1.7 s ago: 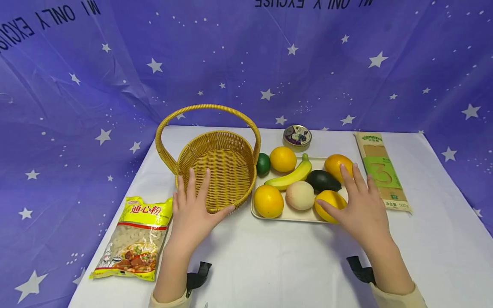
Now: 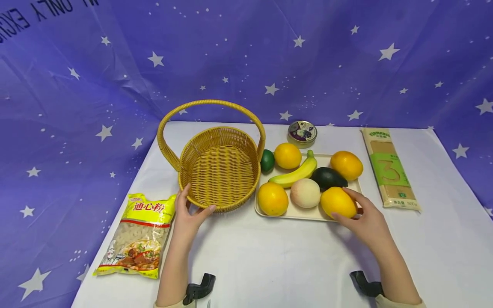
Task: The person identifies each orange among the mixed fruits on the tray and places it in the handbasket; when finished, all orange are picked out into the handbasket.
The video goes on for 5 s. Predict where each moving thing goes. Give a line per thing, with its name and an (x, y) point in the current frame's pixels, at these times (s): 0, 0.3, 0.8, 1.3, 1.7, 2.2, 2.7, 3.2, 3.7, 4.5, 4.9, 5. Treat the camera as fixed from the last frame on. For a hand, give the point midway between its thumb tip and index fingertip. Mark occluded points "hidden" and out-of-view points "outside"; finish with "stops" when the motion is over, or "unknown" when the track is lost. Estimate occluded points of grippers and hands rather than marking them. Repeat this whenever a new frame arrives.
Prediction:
yellow-orange oval fruit: (337, 204) (334, 194) (294, 174) (251, 171) (228, 176) (206, 181) (205, 186) (205, 190) stops
right hand: (338, 200) (334, 192) (294, 173) (247, 170) (223, 175) (204, 179) (200, 183) (201, 187) (200, 186) (203, 176) (213, 164) (219, 160)

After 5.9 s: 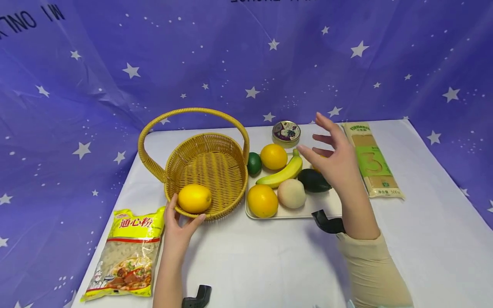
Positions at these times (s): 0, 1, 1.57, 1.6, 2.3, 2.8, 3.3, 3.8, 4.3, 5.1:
darker oval orange: (327, 166) (327, 166) (329, 164) (329, 164) (328, 164) (329, 163) (331, 160) (323, 156) (295, 159) (246, 174)
right hand: (307, 130) (344, 152) (334, 157) (334, 157) (331, 157) (333, 157) (335, 153) (327, 149) (298, 153) (246, 169)

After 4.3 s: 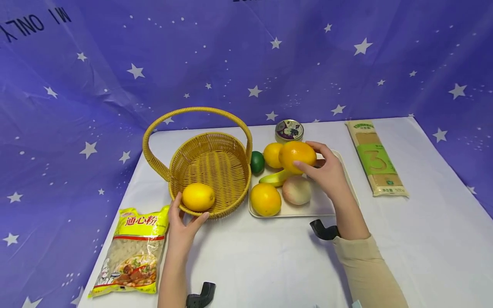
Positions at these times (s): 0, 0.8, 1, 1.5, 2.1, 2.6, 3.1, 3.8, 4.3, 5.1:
darker oval orange: (297, 157) (246, 172) (237, 177) (221, 184) (218, 189) (217, 191) (218, 190) (220, 183) stops
right hand: (300, 151) (248, 167) (239, 172) (222, 181) (218, 188) (216, 190) (216, 190) (222, 182) (252, 174) (261, 187)

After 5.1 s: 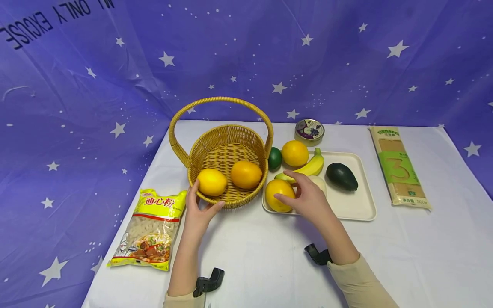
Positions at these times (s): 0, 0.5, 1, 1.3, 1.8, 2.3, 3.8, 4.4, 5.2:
round orange: (280, 196) (275, 195) (275, 195) (274, 195) (279, 184) (248, 165) (212, 158) (214, 159) (224, 159)
right hand: (278, 184) (269, 192) (269, 192) (270, 192) (276, 181) (246, 159) (209, 152) (212, 149) (234, 152)

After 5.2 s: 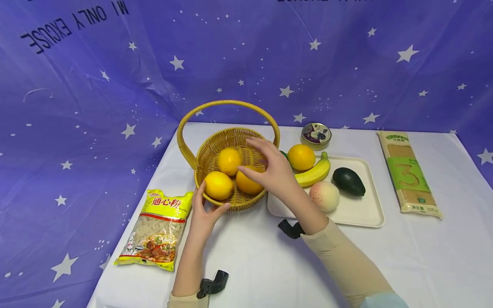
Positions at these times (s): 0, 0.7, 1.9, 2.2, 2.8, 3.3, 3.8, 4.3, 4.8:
round orange: (301, 157) (301, 157) (301, 157) (300, 157) (300, 156) (299, 154) (300, 151) (302, 147) (283, 151)
right hand: (241, 154) (298, 140) (304, 146) (301, 146) (299, 148) (298, 147) (299, 145) (301, 142) (282, 146)

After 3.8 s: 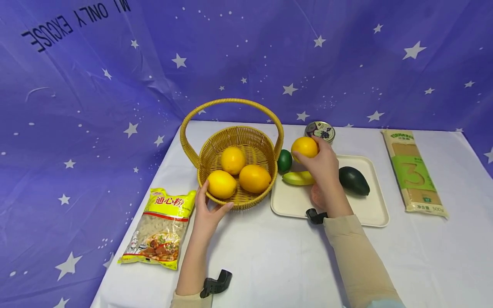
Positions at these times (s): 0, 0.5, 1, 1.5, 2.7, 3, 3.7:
round orange: (304, 150) (307, 147) (288, 150) (255, 157) (248, 150) (242, 157) (243, 157)
right hand: (303, 144) (305, 140) (286, 145) (252, 152) (246, 145) (240, 150) (243, 150)

